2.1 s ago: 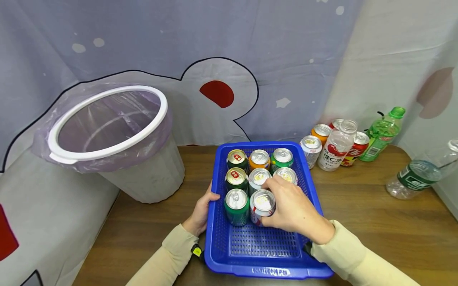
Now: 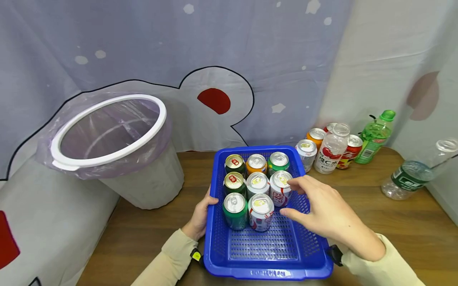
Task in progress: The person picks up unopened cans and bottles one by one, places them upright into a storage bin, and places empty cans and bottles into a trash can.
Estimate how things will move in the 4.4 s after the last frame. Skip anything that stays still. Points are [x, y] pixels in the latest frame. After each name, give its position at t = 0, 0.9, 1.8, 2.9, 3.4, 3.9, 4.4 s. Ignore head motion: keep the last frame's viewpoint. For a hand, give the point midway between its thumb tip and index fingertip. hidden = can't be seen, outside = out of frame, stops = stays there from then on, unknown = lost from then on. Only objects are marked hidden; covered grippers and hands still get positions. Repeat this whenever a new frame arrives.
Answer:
clear water bottle with dark green label: [417, 172] [417, 172] [417, 172] [417, 172] [413, 170] [397, 126] [325, 99]
white trash can with purple liner: [120, 152] [120, 152] [120, 152] hidden [143, 157] [154, 156] [157, 155]
left hand: [219, 188] [192, 170] [58, 129] unknown
right hand: [284, 196] [416, 167] [439, 149] [425, 158] [421, 155] [402, 121] [339, 94]

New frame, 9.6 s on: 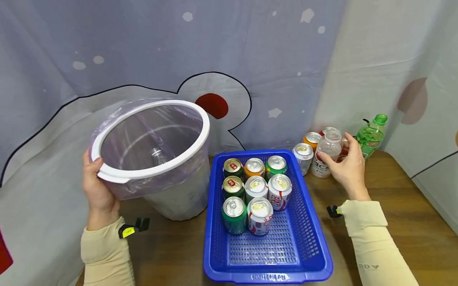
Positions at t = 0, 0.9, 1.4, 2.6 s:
clear bottle with white and red label: [326, 154] [328, 154] [338, 145] [226, 90]
right hand: [331, 143] [330, 145] [342, 134] [247, 76]

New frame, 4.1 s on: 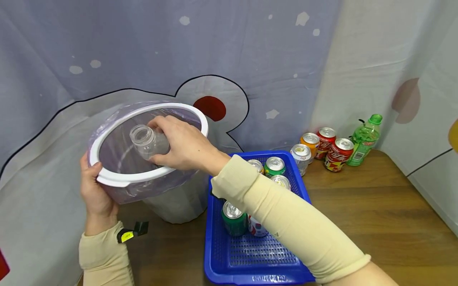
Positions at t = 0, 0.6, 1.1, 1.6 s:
right hand: [151, 144] [151, 139] [151, 137] [169, 134]

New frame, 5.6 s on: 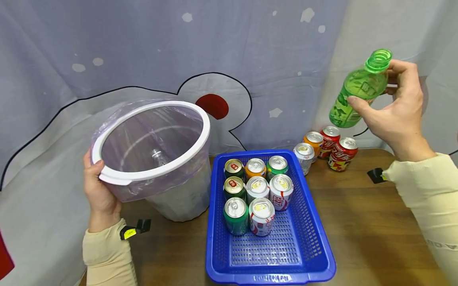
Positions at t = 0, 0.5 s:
green plastic bottle: [360, 91] [286, 75]
right hand: [362, 82] [296, 72]

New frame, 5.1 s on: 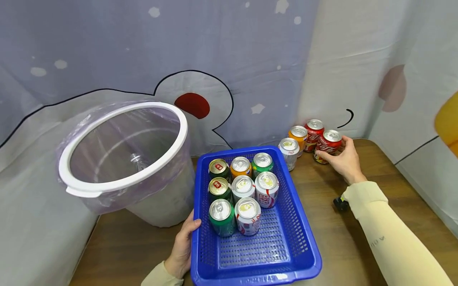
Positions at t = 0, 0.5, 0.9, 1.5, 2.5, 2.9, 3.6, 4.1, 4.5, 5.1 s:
red cola can: [328, 147] [328, 147] [329, 148] [333, 153] [291, 184] [276, 205] [273, 215] stops
right hand: [328, 143] [326, 145] [327, 145] [331, 152] [288, 185] [273, 205] [272, 215] [272, 214] stops

